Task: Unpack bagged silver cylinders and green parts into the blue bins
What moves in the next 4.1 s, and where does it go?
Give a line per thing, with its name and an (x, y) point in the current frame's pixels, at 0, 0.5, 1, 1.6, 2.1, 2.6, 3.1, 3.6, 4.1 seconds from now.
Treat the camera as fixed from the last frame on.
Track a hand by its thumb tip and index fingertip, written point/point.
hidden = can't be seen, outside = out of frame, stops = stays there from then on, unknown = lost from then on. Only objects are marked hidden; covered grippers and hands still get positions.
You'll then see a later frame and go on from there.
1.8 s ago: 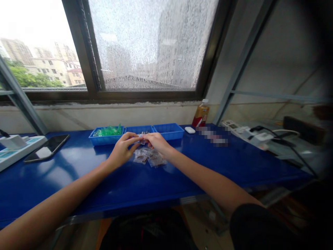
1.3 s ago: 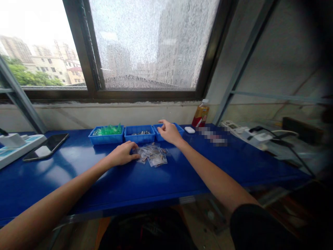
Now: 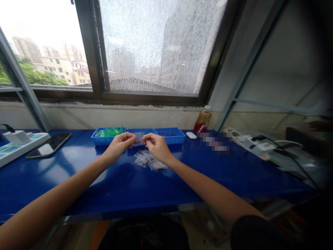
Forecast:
left hand: (137, 138)/(137, 140) (139, 146)/(142, 145) (139, 141)/(138, 137) (139, 142)/(139, 143) stops
right hand: (146, 141)/(141, 141) (143, 138)/(143, 142) (143, 140)/(141, 141) (142, 143)/(140, 146) (142, 145)/(142, 149) (143, 142)/(142, 145) (146, 140)/(142, 140) (145, 134)/(140, 145) (142, 139)/(141, 140)

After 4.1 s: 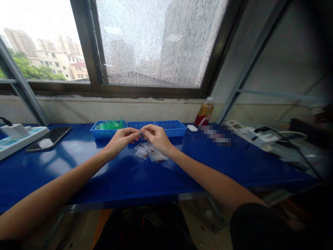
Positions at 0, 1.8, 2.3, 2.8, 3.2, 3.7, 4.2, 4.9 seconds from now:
small clear plastic parts bag: hidden (158, 140) (158, 141) (155, 135) (146, 132) stops
right hand: (142, 131)/(141, 132) (161, 141)/(159, 140) (159, 141)/(159, 140) (159, 134)/(158, 137) (150, 134)/(148, 136) (151, 130)/(149, 136) (154, 135)/(147, 136) (150, 135)/(150, 136)

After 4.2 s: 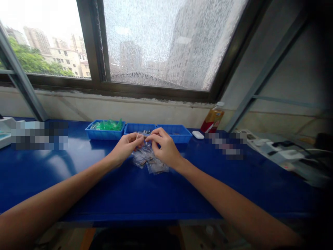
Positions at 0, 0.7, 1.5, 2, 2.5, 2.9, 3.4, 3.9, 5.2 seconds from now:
small clear plastic parts bag: (146, 141) (146, 139) (146, 134) hidden hidden hidden hidden hidden hidden
small clear plastic parts bag: hidden hidden hidden hidden (149, 153) (153, 145) (151, 138) (145, 137) (148, 139)
left hand: (144, 137)/(145, 141) (144, 138)/(142, 140) (144, 139)/(144, 140) (144, 152)/(141, 153) (144, 155)/(144, 151) (143, 148)/(145, 151) (145, 148)/(148, 149) (142, 136)/(142, 138) (145, 140)/(148, 139)
right hand: (154, 141)/(145, 142) (148, 140)/(148, 142) (150, 139)/(150, 134) (166, 128)/(166, 125) (152, 150)/(152, 151) (157, 137)/(156, 140) (157, 132)/(154, 134) (153, 133)/(151, 143) (152, 142)/(148, 144)

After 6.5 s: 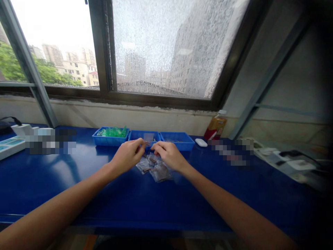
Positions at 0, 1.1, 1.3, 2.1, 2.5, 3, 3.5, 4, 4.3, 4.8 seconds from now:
small clear plastic parts bag: (149, 140) (158, 137) (178, 131) hidden hidden hidden hidden hidden hidden hidden
small clear plastic parts bag: hidden hidden hidden (151, 144) (149, 144) (175, 131) hidden hidden hidden hidden
small clear plastic parts bag: hidden hidden hidden hidden hidden hidden (151, 150) (149, 144) (149, 143) (174, 130)
left hand: (145, 147)/(144, 151) (149, 147)/(148, 149) (154, 156)/(150, 155) (155, 154)/(154, 151) (147, 143)/(147, 144) (152, 158)/(150, 152) (145, 151)/(148, 152) (147, 144)/(151, 149) (148, 146)/(147, 145) (145, 152)/(145, 150)
right hand: (155, 145)/(151, 151) (165, 137)/(164, 138) (178, 131)/(178, 129) (156, 144)/(155, 144) (154, 146)/(152, 146) (177, 129)/(178, 129) (154, 143)/(155, 151) (154, 146)/(151, 147) (153, 145)/(150, 150) (176, 130)/(175, 131)

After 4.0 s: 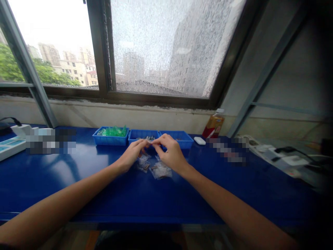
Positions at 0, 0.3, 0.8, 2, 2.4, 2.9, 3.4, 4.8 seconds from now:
small clear plastic parts bag: (149, 142) (150, 142) (173, 129) hidden hidden hidden hidden hidden
small clear plastic parts bag: hidden hidden (141, 148) (152, 139) (151, 141) (152, 148) (153, 154) hidden
left hand: (147, 143)/(151, 148) (148, 145)/(147, 144) (145, 151)/(145, 149) (146, 140)/(147, 144) (147, 144)/(148, 144) (152, 153)/(152, 155) (151, 152)/(150, 154) (146, 168)/(145, 165)
right hand: (155, 145)/(151, 146) (153, 144)/(151, 148) (175, 129)/(174, 130) (159, 139)/(159, 142) (155, 140)/(152, 146) (154, 145)/(152, 145) (156, 150)/(155, 152) (168, 137)/(168, 133)

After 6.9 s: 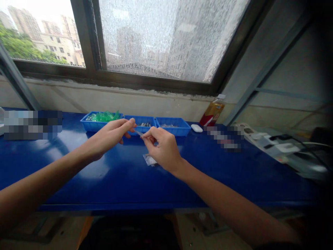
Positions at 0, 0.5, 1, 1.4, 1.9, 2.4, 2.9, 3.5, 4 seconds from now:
small clear plastic parts bag: (139, 133) (148, 130) (172, 114) hidden hidden hidden hidden hidden hidden
small clear plastic parts bag: hidden hidden hidden (149, 150) (143, 141) (148, 138) (142, 133) (143, 130) (145, 131)
left hand: (139, 123)/(140, 131) (144, 132)/(148, 133) (153, 164)/(159, 153) (149, 157)/(150, 157) (139, 135)/(139, 138) (145, 141)/(146, 142) (140, 127)/(141, 136) (141, 128)/(144, 136) (140, 132)/(142, 133)
right hand: (146, 137)/(144, 140) (148, 128)/(147, 136) (174, 117)/(173, 115) (155, 143)/(155, 139) (150, 140)/(151, 142) (145, 134)/(149, 143) (146, 136)/(141, 137) (147, 132)/(143, 132) (148, 128)/(142, 136)

